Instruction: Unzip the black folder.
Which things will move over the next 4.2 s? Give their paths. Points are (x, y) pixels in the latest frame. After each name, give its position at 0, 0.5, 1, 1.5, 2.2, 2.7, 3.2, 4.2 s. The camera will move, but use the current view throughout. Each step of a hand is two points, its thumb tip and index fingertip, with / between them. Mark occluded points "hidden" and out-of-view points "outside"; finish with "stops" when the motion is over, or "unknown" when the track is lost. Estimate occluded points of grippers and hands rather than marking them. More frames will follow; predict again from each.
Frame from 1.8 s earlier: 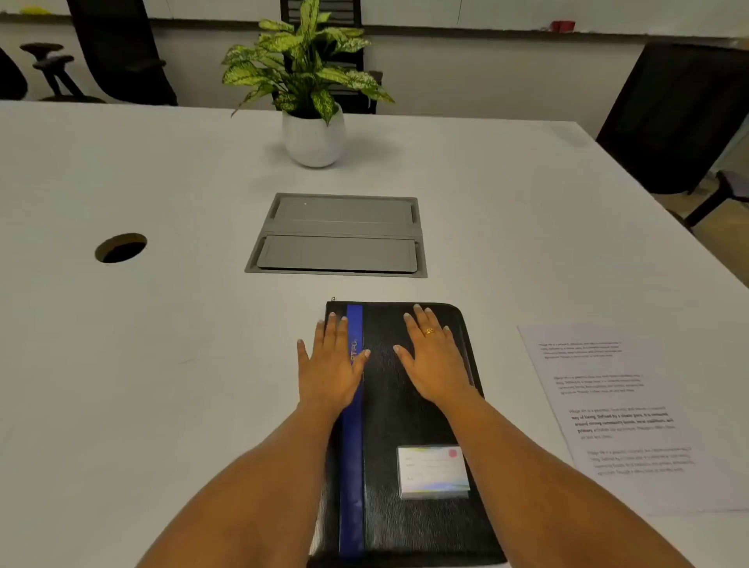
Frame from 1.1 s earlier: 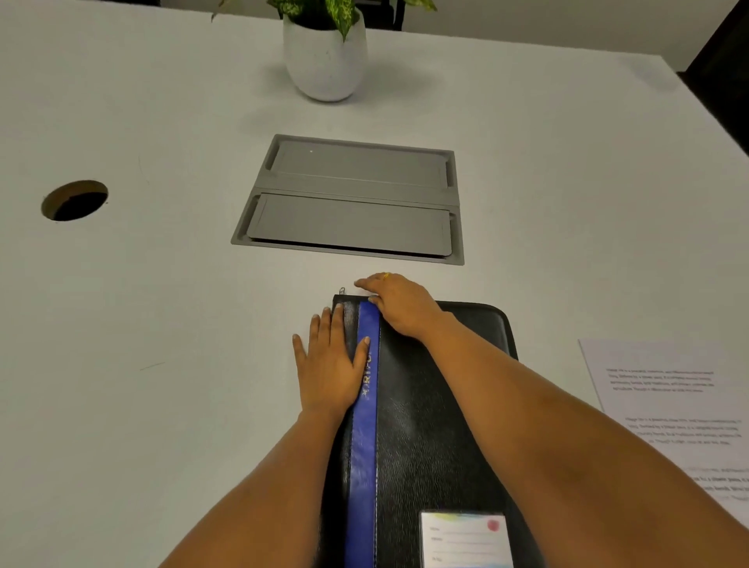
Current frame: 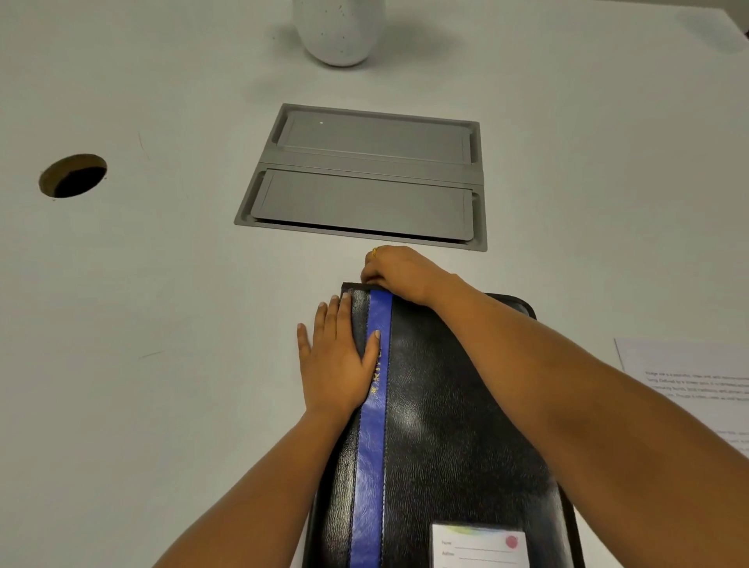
black zip folder with blue stripe: (439, 451) (436, 448) (432, 449) (427, 442) (421, 441) (422, 440) stops
left hand: (374, 330)/(343, 291) (378, 331)/(343, 292) (379, 332)/(344, 293) (431, 354)/(412, 322) (439, 358)/(416, 311) (440, 359)/(418, 312) (439, 355)/(418, 312) (423, 345)/(415, 313)
right hand: (372, 276)/(366, 282) (430, 281)/(422, 285) (521, 290)/(512, 291) (522, 292)/(509, 290) (550, 336)/(541, 332) (558, 348)/(548, 345) (544, 344)/(541, 357) (553, 390)/(574, 410)

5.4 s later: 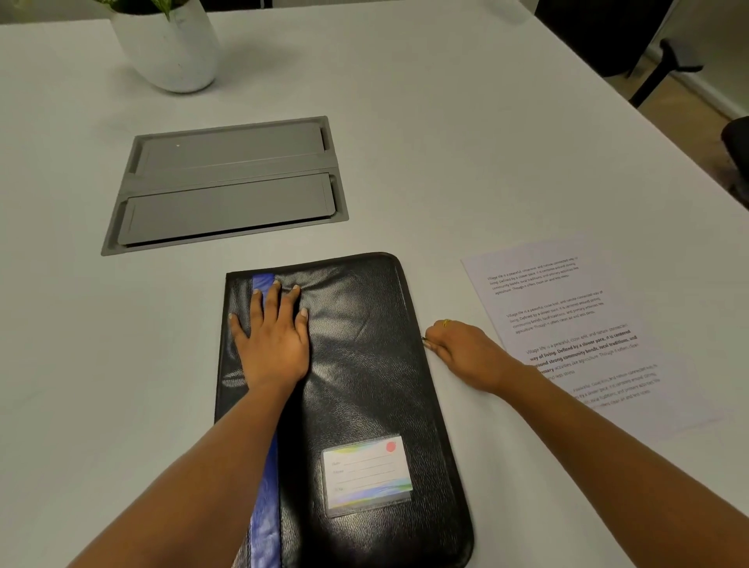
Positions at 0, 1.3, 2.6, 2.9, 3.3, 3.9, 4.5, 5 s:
left hand: (300, 308)/(294, 286) (369, 338)/(346, 300) stops
right hand: (426, 340)/(441, 354) (429, 325)/(421, 323) (420, 296)/(412, 296) (418, 296)/(412, 295) (412, 295)/(407, 293) (412, 290)/(407, 287) (417, 299)/(414, 301) (418, 290)/(413, 292)

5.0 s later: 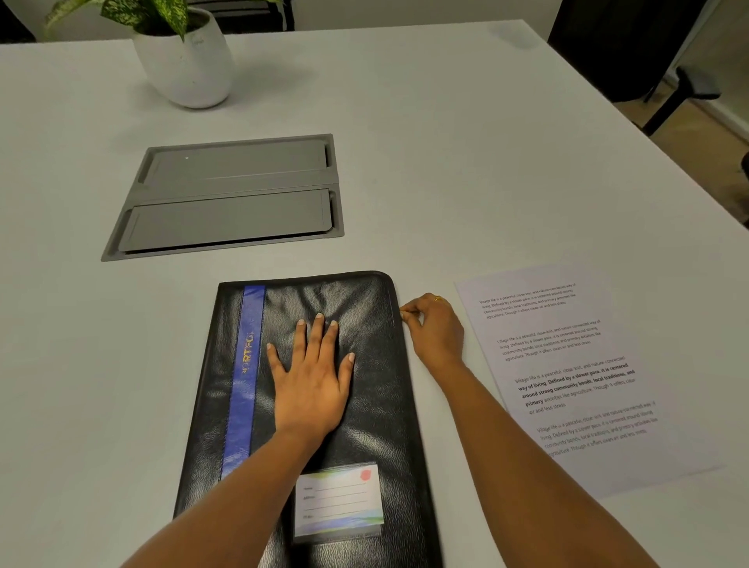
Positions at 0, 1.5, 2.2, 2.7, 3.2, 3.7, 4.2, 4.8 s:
black zip folder with blue stripe: (309, 419) (307, 419) (310, 419) (309, 421) (310, 423) (308, 429) (304, 433) (303, 435)
left hand: (350, 352)/(332, 316) (343, 347)/(327, 315) (343, 347)/(328, 316) (344, 346)/(328, 317) (344, 347)/(328, 315) (352, 395)/(331, 353) (348, 424)/(328, 379) (347, 425)/(327, 380)
right hand: (406, 309)/(402, 311) (413, 381)/(422, 391) (421, 410)/(439, 419) (431, 437)/(445, 444) (432, 454)/(445, 461) (425, 450)/(444, 460) (433, 451)/(448, 464) (444, 507)/(465, 523)

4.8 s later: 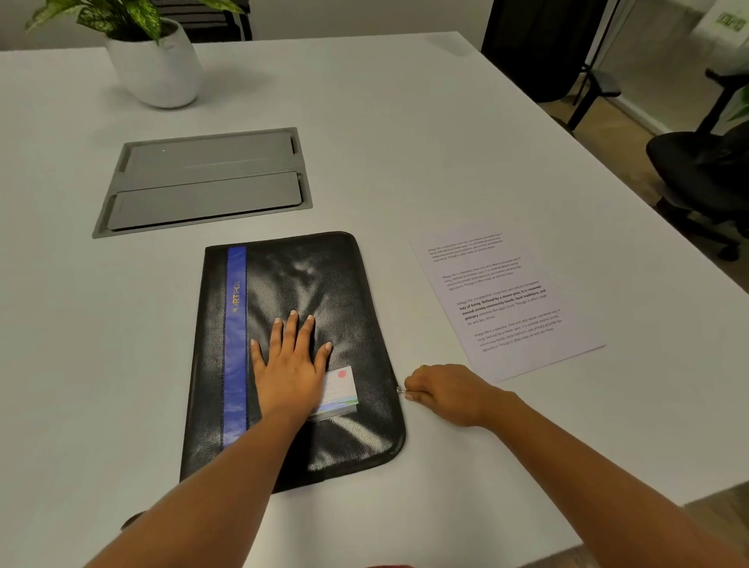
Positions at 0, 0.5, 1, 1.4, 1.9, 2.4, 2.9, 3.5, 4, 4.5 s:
left hand: (325, 340)/(307, 311) (326, 341)/(307, 312) (323, 341)/(306, 313) (323, 341)/(306, 313) (325, 339)/(307, 312) (325, 341)/(307, 313) (296, 421)/(289, 374) (279, 452)/(270, 393) (283, 443)/(270, 392) (283, 443)/(269, 392)
right hand: (405, 390)/(422, 401) (413, 415)/(431, 427) (403, 448)/(418, 461) (392, 470)/(401, 489) (377, 478)/(384, 500) (376, 481)/(384, 496) (376, 469)/(385, 490) (375, 464)/(380, 485) outside/(343, 550) (341, 560)/(346, 547)

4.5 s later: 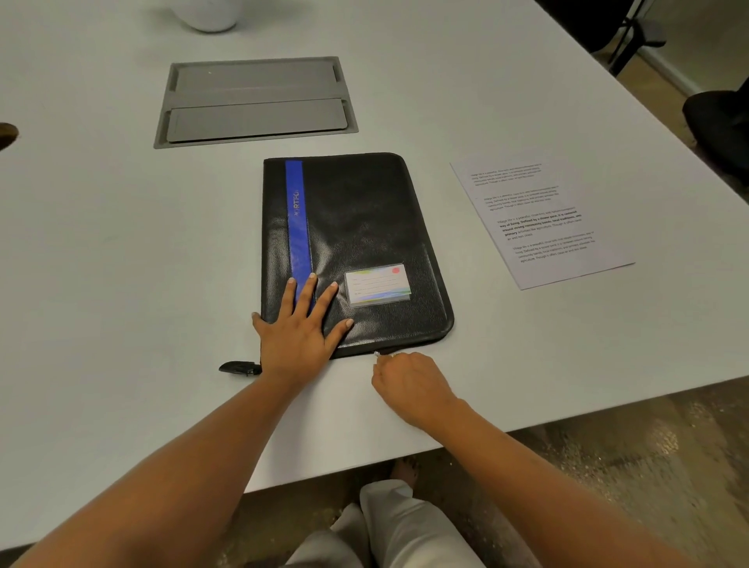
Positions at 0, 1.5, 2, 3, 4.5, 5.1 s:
left hand: (347, 319)/(332, 279) (357, 354)/(333, 289) (357, 354)/(333, 288) (369, 354)/(367, 384) (312, 362)/(307, 387) (315, 362)/(308, 381)
right hand: (394, 416)/(402, 399) (387, 420)/(394, 402) (372, 402)/(378, 404) (367, 368)/(368, 359) (389, 343)/(401, 300) (390, 342)/(399, 298)

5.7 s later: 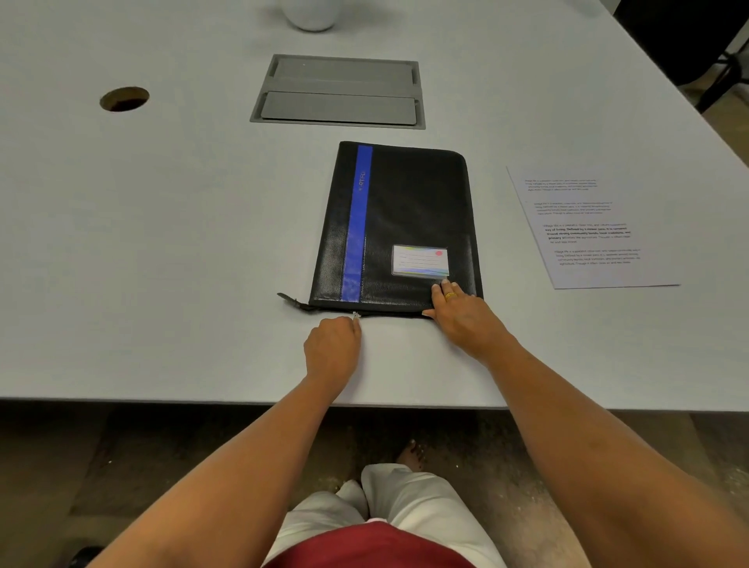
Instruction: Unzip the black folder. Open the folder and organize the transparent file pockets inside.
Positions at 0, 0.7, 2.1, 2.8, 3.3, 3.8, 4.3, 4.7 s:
black zip folder with blue stripe: (400, 226) (397, 225) (400, 227) (407, 222) (377, 213) (333, 219) (315, 226) (311, 229)
left hand: (353, 314)/(343, 335) (307, 314)/(298, 337) (350, 287)/(340, 278) (369, 317)/(337, 272) (370, 189)/(329, 99) (225, 185)/(229, 155) (239, 275)/(230, 248) (245, 292)/(236, 266)
right hand: (426, 310)/(438, 284) (427, 311)/(438, 286) (453, 286)/(471, 279) (472, 240)/(486, 240) (385, 111)/(370, 114) (378, 250)/(393, 237) (435, 304)/(449, 284) (437, 300)/(453, 272)

